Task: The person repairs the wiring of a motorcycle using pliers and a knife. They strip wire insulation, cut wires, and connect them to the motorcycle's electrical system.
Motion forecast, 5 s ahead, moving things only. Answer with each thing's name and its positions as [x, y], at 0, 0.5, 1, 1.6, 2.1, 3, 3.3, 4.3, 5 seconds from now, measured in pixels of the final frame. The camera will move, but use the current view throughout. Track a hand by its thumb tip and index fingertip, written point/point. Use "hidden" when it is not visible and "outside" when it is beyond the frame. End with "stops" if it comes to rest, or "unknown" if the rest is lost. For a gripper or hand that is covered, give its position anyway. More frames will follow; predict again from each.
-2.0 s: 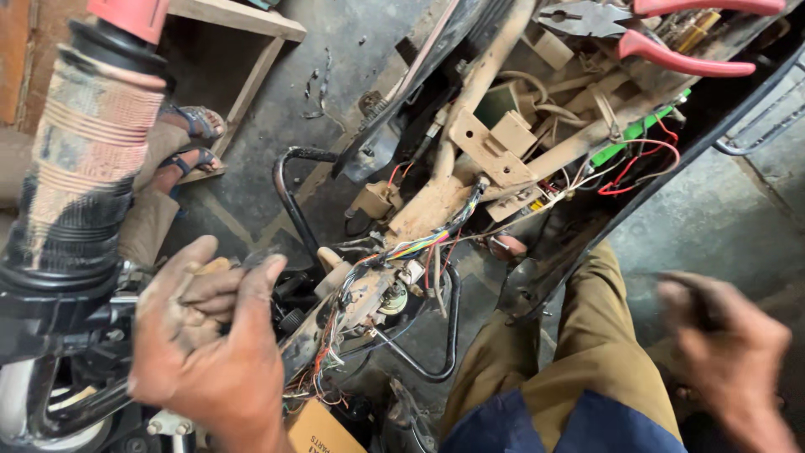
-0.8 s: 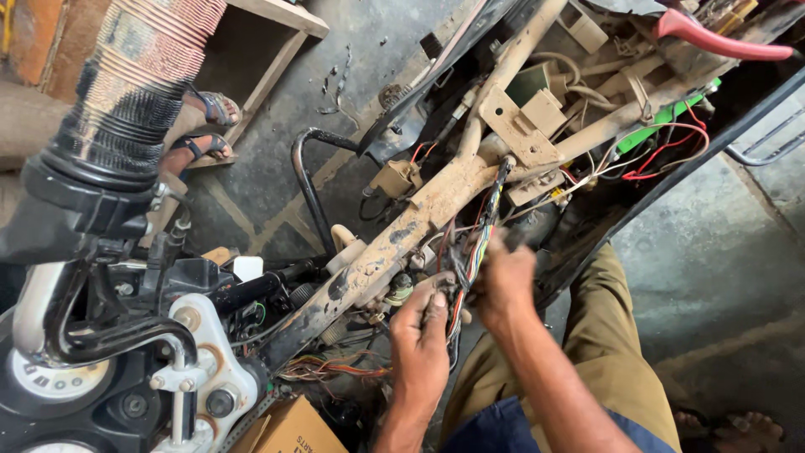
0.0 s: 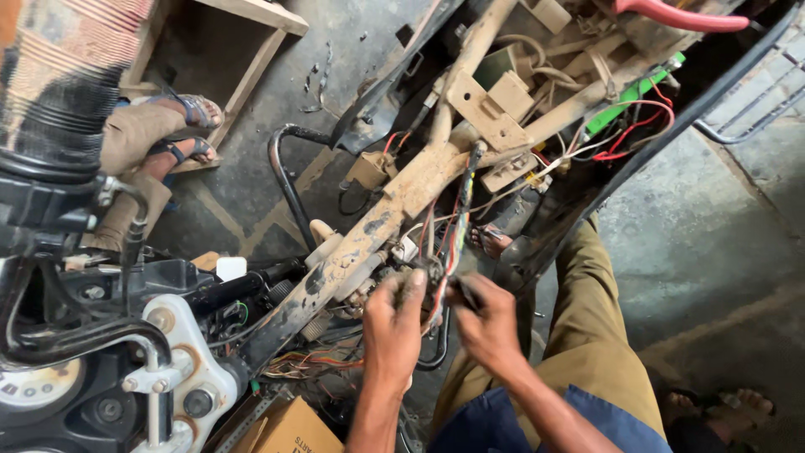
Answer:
multicolored wire bundle: [449, 267] [443, 260] [439, 267] [440, 264] [433, 266] [421, 267] [450, 256] [451, 256] [425, 243]
flat knife blade: [467, 296] [471, 295] [470, 290] [469, 277] [464, 286] [453, 307] [540, 338] hidden [492, 254]
strip of old black tape: hidden hidden hidden hidden hidden [428, 290] [486, 307] hidden [436, 272]
left hand: [424, 280]/[428, 281] [430, 295]/[425, 277] [423, 291]/[422, 278] [426, 274]/[427, 268] [405, 292]/[403, 263] [405, 312]/[387, 283] [452, 289]/[444, 280] [434, 296]/[432, 276] [398, 283]/[398, 275]
right hand: [451, 302]/[447, 293] [443, 302]/[440, 293] [443, 291]/[441, 292] [439, 273]/[438, 285] [413, 262]/[412, 280] [438, 320]/[439, 293] [525, 355]/[533, 341] [470, 282]/[464, 275] [459, 251]/[445, 262]

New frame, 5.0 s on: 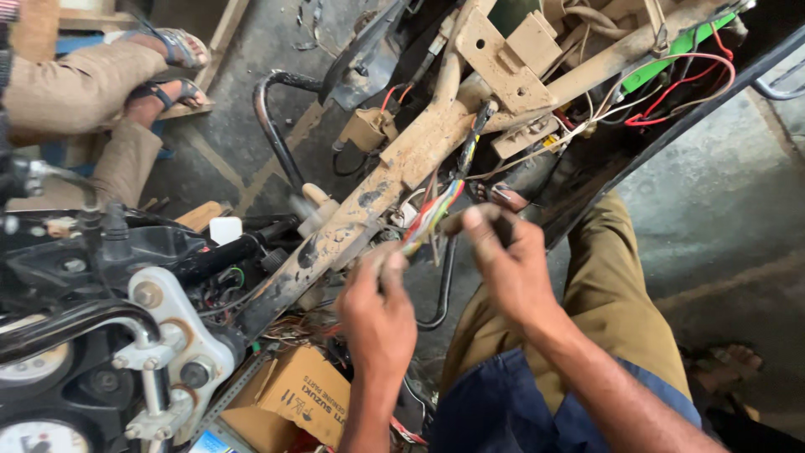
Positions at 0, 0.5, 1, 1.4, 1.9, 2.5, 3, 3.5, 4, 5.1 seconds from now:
multicolored wire bundle: [425, 220] [444, 228] [437, 233] [443, 234] [437, 230] [431, 233] [442, 228] [440, 229] [436, 226] [432, 239]
flat knife blade: [498, 229] [490, 238] [485, 242] [502, 242] [498, 251] [478, 265] [484, 269] [470, 259] [473, 247] [454, 296]
left hand: [396, 257]/[396, 247] [441, 271]/[425, 266] [391, 195]/[385, 183] [344, 219]/[338, 214] [410, 285]/[409, 272] [372, 258]/[364, 249] [423, 263]/[413, 244] [395, 253]/[403, 243] [391, 271]/[396, 255] [407, 311]/[403, 296]
right hand: [462, 226]/[447, 236] [447, 243]/[443, 241] [461, 241]/[452, 248] [477, 244]/[466, 251] [458, 258]/[448, 241] [439, 268]/[444, 241] [445, 272]/[453, 242] [436, 252]/[441, 233] [436, 248]/[438, 244] [427, 295]/[423, 304]

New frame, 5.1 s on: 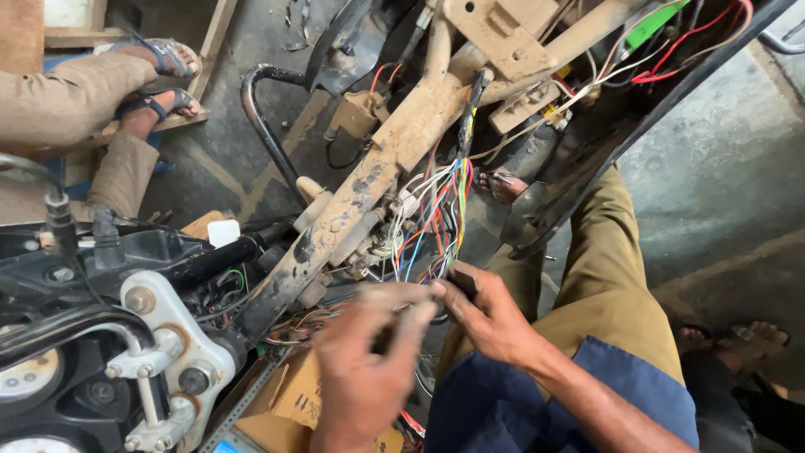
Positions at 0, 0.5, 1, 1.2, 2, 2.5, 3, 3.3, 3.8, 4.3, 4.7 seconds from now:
multicolored wire bundle: [434, 220] [433, 219] [423, 216] [428, 215] [431, 214] [427, 208] [442, 193] [443, 207] [440, 202] [452, 186] [442, 198]
flat knife blade: [462, 282] [466, 297] [497, 289] [503, 243] [481, 217] [486, 216] [497, 212] [498, 210] [517, 202] [516, 211] [496, 203]
left hand: [412, 295]/[407, 279] [422, 307]/[416, 280] [411, 288]/[404, 254] [429, 277]/[415, 254] [407, 261]/[418, 262] [421, 248]/[394, 235] [432, 221]/[427, 217] [413, 219]/[426, 215] [395, 206]/[389, 207] [456, 215]/[446, 186] [412, 211]/[399, 217]
right hand: [433, 283]/[430, 292] [443, 294]/[447, 288] [482, 290]/[491, 286] [468, 239]/[467, 233] [464, 210]/[441, 221] [457, 208]/[453, 222] [461, 209]/[452, 211] [468, 199]/[449, 219] [483, 196]/[470, 208] [472, 209]/[469, 211] [468, 200]/[451, 220]

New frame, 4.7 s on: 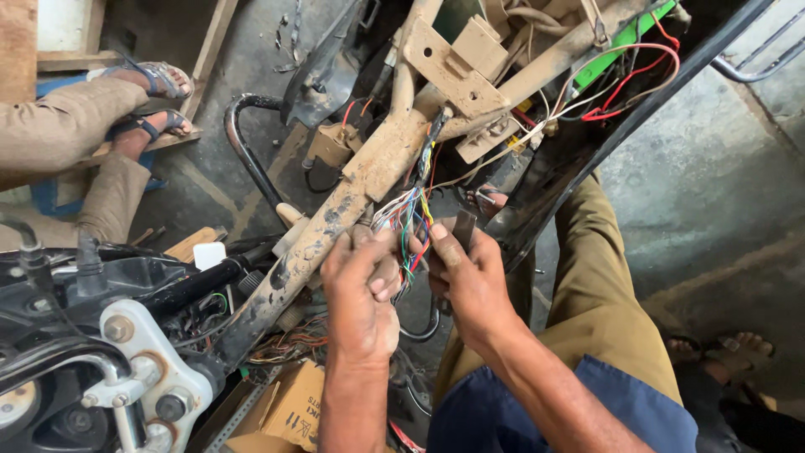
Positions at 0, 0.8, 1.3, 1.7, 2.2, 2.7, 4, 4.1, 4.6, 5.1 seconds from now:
multicolored wire bundle: [410, 226] [413, 210] [408, 217] [399, 225] [398, 235] [397, 229] [389, 215] [388, 212] [397, 225] [401, 224]
flat knife blade: [463, 230] [469, 214] [477, 237] [455, 269] [443, 275] [452, 254] [433, 280] [450, 285] [484, 265] [477, 275]
left hand: [381, 240]/[369, 245] [387, 225]/[356, 234] [393, 277]/[359, 225] [400, 303]/[374, 277] [345, 280]/[347, 267] [384, 301]/[345, 274] [343, 208]/[336, 192] [339, 205]/[328, 181] [398, 296]/[395, 275] [388, 299]/[400, 276]
right hand: [436, 228]/[420, 247] [429, 198]/[423, 219] [448, 227]/[434, 242] [422, 264]/[422, 259] [426, 270]/[420, 298] [428, 246]/[424, 263] [440, 244]/[422, 264] [451, 240]/[430, 269] [448, 261]/[438, 265] [430, 281]/[428, 258]

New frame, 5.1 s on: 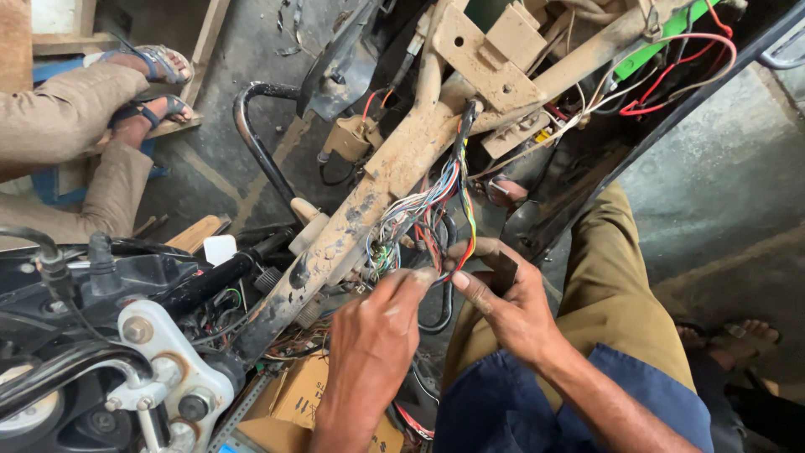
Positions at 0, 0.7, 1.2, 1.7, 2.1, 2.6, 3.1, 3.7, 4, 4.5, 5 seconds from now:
flat knife blade: [503, 273] [478, 281] [462, 275] [454, 257] [467, 262] [482, 272] [506, 270] [491, 264] [497, 277] [470, 277] [466, 264]
left hand: [413, 298]/[425, 274] [406, 278]/[406, 266] [412, 287]/[411, 273] [407, 291]/[406, 307] [415, 271]/[402, 280] [417, 236]/[413, 235] [331, 286]/[320, 286] [438, 285]/[435, 263] [431, 286]/[427, 277] [406, 269]/[398, 266] [450, 262]/[429, 258]
right hand: [455, 279]/[452, 255] [430, 277]/[438, 256] [428, 279]/[433, 256] [429, 258]/[436, 249] [432, 266]/[434, 242] [452, 274]/[447, 277] [473, 263]/[453, 272] [458, 260]/[450, 256] [451, 282]/[445, 271] [448, 282]/[444, 278] [449, 271]/[464, 240]

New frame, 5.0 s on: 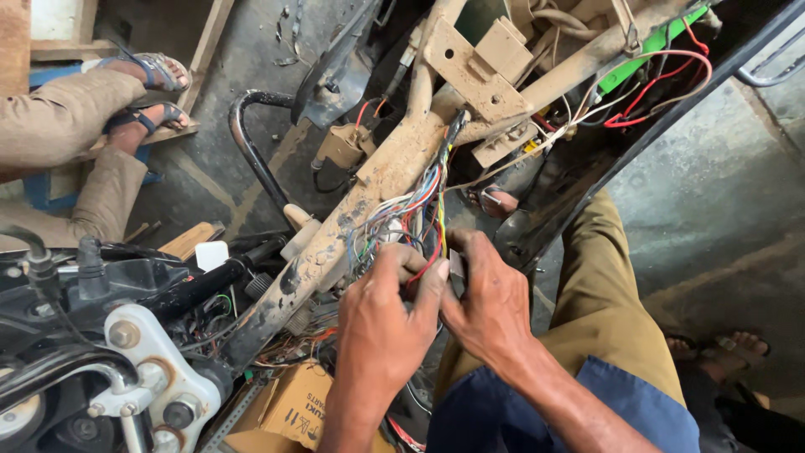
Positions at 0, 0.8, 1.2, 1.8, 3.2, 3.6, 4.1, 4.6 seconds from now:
multicolored wire bundle: [405, 220] [406, 214] [412, 217] [459, 124] [469, 106] [466, 114] [467, 128] [476, 140]
flat knife blade: [457, 271] [463, 247] [498, 226] [505, 222] [616, 223] [611, 216] [506, 164] [528, 172]
left hand: [440, 267]/[419, 263] [344, 235]/[351, 271] [361, 214]/[345, 204] [439, 125]/[434, 123] [453, 103]/[440, 99] [447, 91]/[435, 97] [453, 85]/[446, 81] [450, 74]/[440, 79]
right hand: [440, 277]/[455, 246] [455, 256]/[463, 247] [459, 218]/[457, 200] [475, 213]/[472, 206] [635, 225]/[598, 172] [594, 227]/[577, 178] [463, 158]/[448, 157] [481, 170]/[471, 168]

